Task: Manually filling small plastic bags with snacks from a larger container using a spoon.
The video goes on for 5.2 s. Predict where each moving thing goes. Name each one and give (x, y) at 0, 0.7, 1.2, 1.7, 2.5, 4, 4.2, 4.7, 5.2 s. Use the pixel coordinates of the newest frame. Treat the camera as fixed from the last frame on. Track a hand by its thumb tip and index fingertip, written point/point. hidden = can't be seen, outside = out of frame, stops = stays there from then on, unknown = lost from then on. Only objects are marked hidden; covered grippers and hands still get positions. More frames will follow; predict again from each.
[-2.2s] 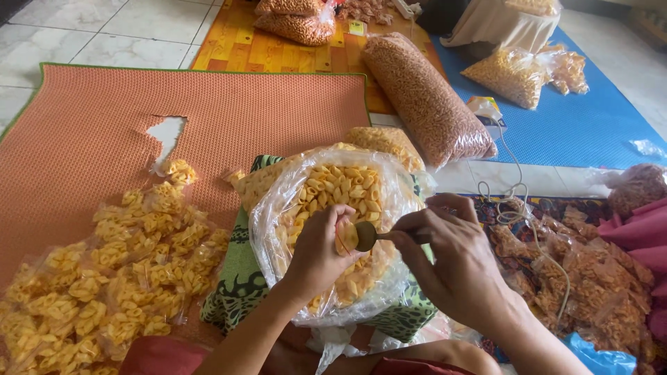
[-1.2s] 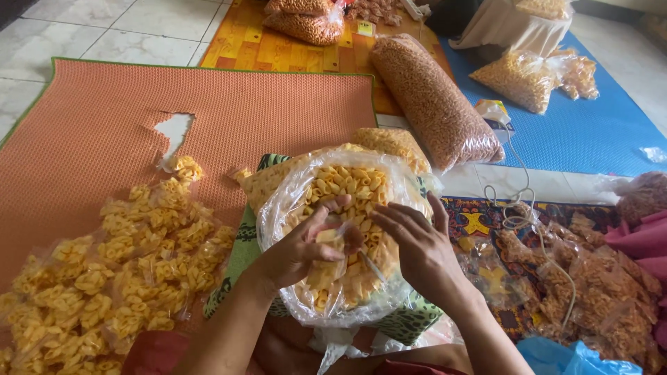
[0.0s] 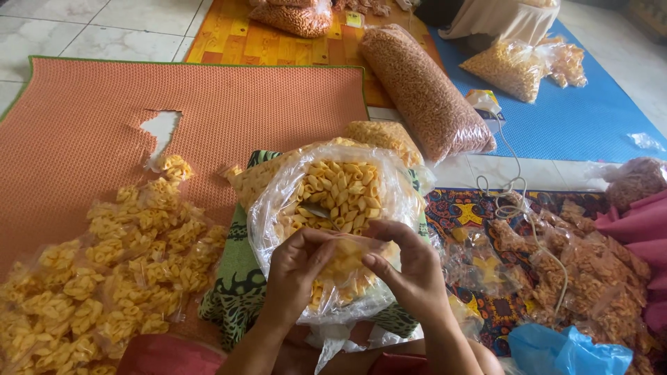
small clear plastic snack bag: (347, 258) (344, 277) (344, 286) (349, 297) (350, 330) hidden hidden hidden hidden
small clear plastic snack bag: hidden hidden hidden hidden hidden hidden (439, 254) (382, 337) (354, 341)
left hand: (332, 250)/(338, 249) (335, 264)/(339, 267) (340, 276)/(340, 270) (346, 293)/(343, 292) (359, 335)/(351, 325) (166, 303)/(145, 287) (166, 284)/(131, 267) outside/(361, 364) (360, 368)/(358, 357)
right hand: (364, 261)/(369, 230) (369, 274)/(375, 274) (367, 279)/(373, 285) (364, 290)/(371, 297) (357, 329)/(355, 329) (416, 255)/(420, 257) (424, 261)/(428, 251) outside (372, 374)/(368, 367)

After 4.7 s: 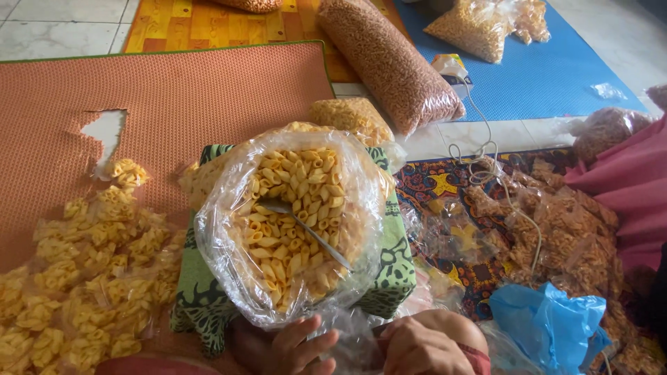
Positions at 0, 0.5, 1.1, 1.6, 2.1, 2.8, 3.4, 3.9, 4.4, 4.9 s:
small clear plastic snack bag: (352, 335) (328, 340) (320, 336) (308, 326) (312, 321) (307, 329) (303, 320) (304, 302) (284, 315) (280, 304)
left hand: (340, 368)/(340, 359) (337, 365)/(333, 356) outside/(312, 355) (321, 360)/(301, 345) (316, 351)/(307, 338) outside/(323, 275) (324, 337)/(308, 275) (293, 309)/(286, 308) (314, 341)/(316, 268) (304, 318)/(301, 286)
right hand: (407, 374)/outside (347, 372)/(344, 365) (327, 359)/(331, 351) (317, 353)/(318, 351) (323, 348)/(326, 336) (325, 361)/(311, 317) (319, 333)/(326, 335) (333, 306)/(328, 305) (300, 338)/(304, 333) (329, 293)/(314, 284)

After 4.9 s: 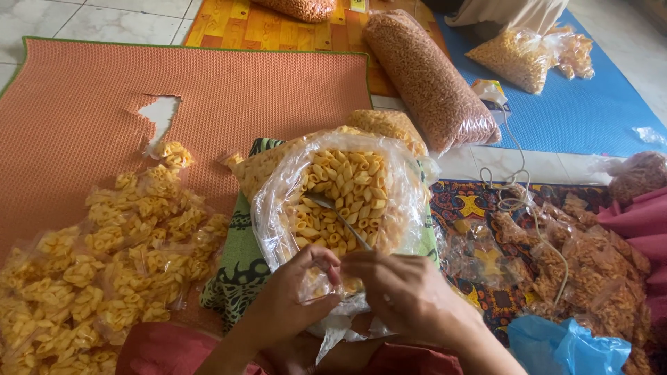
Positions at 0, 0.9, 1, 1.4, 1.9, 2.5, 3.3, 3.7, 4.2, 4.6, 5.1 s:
metal spoon: (346, 223) (354, 216) (356, 220) (367, 217) (425, 211) (391, 181) (370, 160) (349, 171) (347, 179) (372, 160) (367, 162)
small clear plastic snack bag: (319, 285) (269, 264) (270, 263) (288, 245) (321, 215) (344, 211) (334, 193) (335, 196) (343, 205) (334, 216) (334, 219)
left hand: (338, 302)/(338, 273) (295, 265)/(280, 231) (293, 264)/(279, 232) (314, 257)/(303, 223) (342, 228)/(329, 196) (362, 231)/(350, 198) (350, 203)/(349, 182) (352, 210)/(351, 181) (348, 220)/(356, 165) (337, 215)/(336, 196) (332, 208)/(349, 192)
right hand: (366, 281)/(355, 270) (365, 224)/(367, 216) (356, 224)/(354, 217) (403, 226)/(395, 219) (501, 219)/(485, 210) (419, 153)/(408, 165) (376, 113)/(392, 122) (345, 129)/(363, 134) (332, 140)/(356, 145) (394, 104)/(401, 119) (406, 141)/(394, 137)

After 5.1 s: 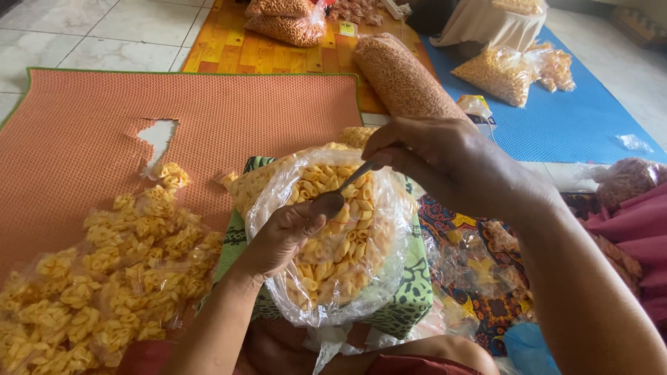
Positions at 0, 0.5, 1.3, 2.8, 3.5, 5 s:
metal spoon: (352, 178) (347, 191) (376, 205) hidden (340, 243) (398, 232)
small clear plastic snack bag: (325, 233) (330, 236) (324, 231) (320, 231) (292, 228) (322, 228)
left hand: (323, 223)/(339, 207) (318, 213)/(336, 194) (323, 232)/(318, 181) (332, 245)/(329, 222) (315, 231)/(297, 195) (338, 236)/(323, 208)
right hand: (384, 158)/(374, 155) (382, 160)/(371, 162) (401, 194)/(405, 181) (349, 234)/(345, 229) (367, 240)/(364, 232) (437, 242)/(439, 233)

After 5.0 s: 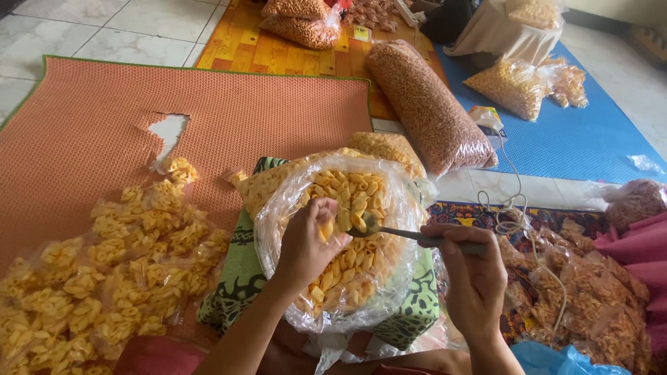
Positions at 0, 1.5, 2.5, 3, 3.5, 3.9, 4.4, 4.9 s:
metal spoon: (409, 234) (387, 220) (355, 250) (409, 235) (381, 226) (395, 229) (354, 245) (362, 248)
small clear plastic snack bag: (329, 227) (336, 227) (308, 222) (325, 223) (333, 223) (327, 226) (306, 225) (306, 228)
left hand: (345, 236)/(332, 207) (359, 241)/(348, 214) (329, 234)/(311, 191) (334, 231)/(325, 192) (347, 229)/(335, 191) (345, 237)/(330, 192) (328, 235)/(307, 189) (326, 239)/(307, 190)
right hand: (447, 247)/(450, 237) (413, 244)/(404, 222) (384, 264)/(387, 258) (450, 255)/(460, 250) (390, 266)/(400, 268) (418, 267)/(432, 267) (366, 257)/(370, 251) (386, 259)/(389, 249)

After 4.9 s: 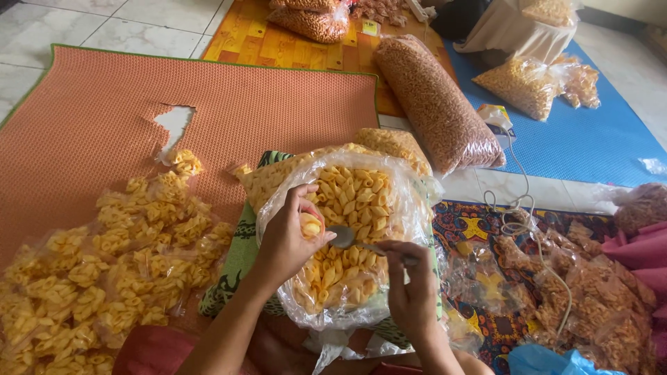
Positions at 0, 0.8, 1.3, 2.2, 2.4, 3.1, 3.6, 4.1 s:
metal spoon: (367, 246) (347, 254) (333, 260) stops
small clear plastic snack bag: (311, 225) (350, 263) (333, 332) (320, 320) (318, 316) (321, 318) (322, 317) (332, 321)
left hand: (330, 236)/(312, 186) (370, 298)/(340, 216) (340, 366)/(343, 312) (319, 342)/(323, 305) (318, 336)/(325, 301) (328, 342)/(329, 300) (330, 334)/(335, 295) (333, 322)/(338, 289)
right hand: (390, 258)/(393, 248) (386, 267)/(382, 263) (347, 337)/(351, 338) (370, 195)/(376, 188) (362, 213)/(369, 202) (356, 316)/(339, 291) (342, 313)/(333, 307) (345, 309)/(334, 299)

